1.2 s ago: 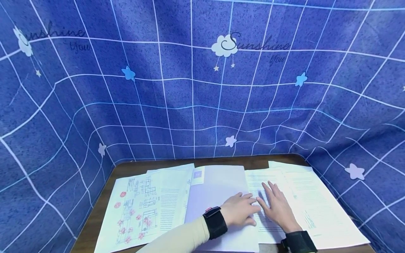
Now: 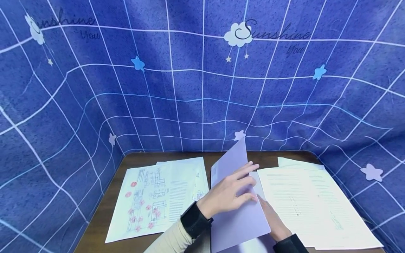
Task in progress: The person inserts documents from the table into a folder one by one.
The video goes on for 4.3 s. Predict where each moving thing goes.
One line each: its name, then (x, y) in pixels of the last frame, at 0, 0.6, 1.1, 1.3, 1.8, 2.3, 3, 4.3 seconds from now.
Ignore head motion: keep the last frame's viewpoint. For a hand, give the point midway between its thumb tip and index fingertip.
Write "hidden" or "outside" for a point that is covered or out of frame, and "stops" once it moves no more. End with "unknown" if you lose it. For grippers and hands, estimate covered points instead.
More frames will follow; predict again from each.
lavender folder with metal clip: (235, 202) (215, 207) (210, 210) stops
left hand: (250, 193) (179, 189) (147, 204) (150, 207) (174, 210) (198, 206) (204, 209) (209, 205)

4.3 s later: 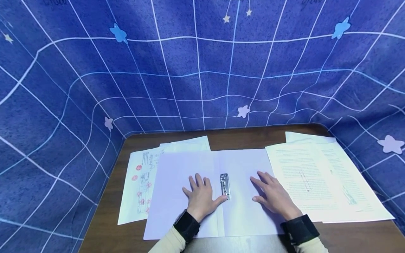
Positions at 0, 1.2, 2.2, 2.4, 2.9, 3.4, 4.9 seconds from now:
left hand: (212, 188) (218, 188) (218, 186) (217, 183) (216, 173) (216, 165) (214, 171)

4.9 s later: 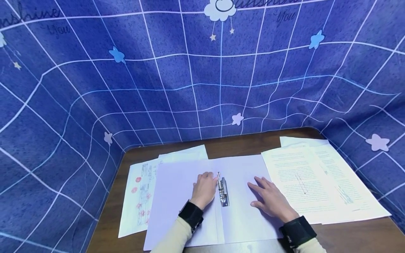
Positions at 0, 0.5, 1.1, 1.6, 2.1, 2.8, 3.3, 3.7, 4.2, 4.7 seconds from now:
left hand: (211, 177) (212, 196) unknown
right hand: (245, 194) (244, 193) (244, 193) (244, 192) (244, 193) (255, 183) (313, 177) (317, 183) (319, 180) (327, 168)

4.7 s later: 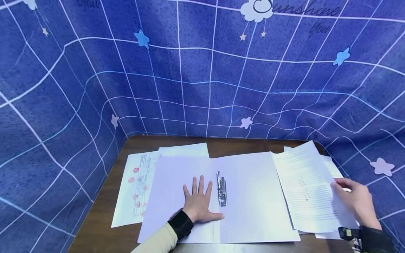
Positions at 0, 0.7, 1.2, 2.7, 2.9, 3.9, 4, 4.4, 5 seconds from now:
printed text sheet with small diagram: (306, 188) (287, 179) (261, 190) (251, 197) stops
right hand: (331, 182) (313, 172) (282, 180) (271, 192) (271, 193) (266, 194) (266, 194) (268, 192) (270, 189)

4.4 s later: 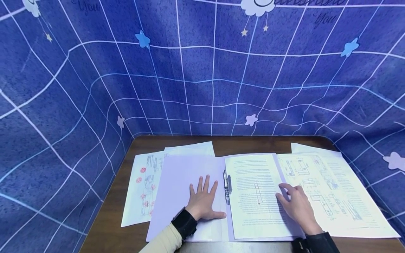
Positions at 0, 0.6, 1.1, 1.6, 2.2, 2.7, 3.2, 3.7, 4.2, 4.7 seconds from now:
right hand: (275, 190) (277, 187) (292, 183) (309, 183) (320, 179) (329, 179) (332, 181) (333, 183) (332, 188) (330, 190)

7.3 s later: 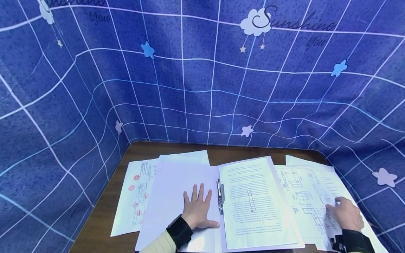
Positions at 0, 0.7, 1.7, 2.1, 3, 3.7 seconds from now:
technical drawing sheet: (307, 202) (307, 202) (309, 201) (318, 196) (334, 175) (326, 175)
right hand: (329, 205) (331, 210) (337, 198) (348, 191) (377, 175) (367, 176)

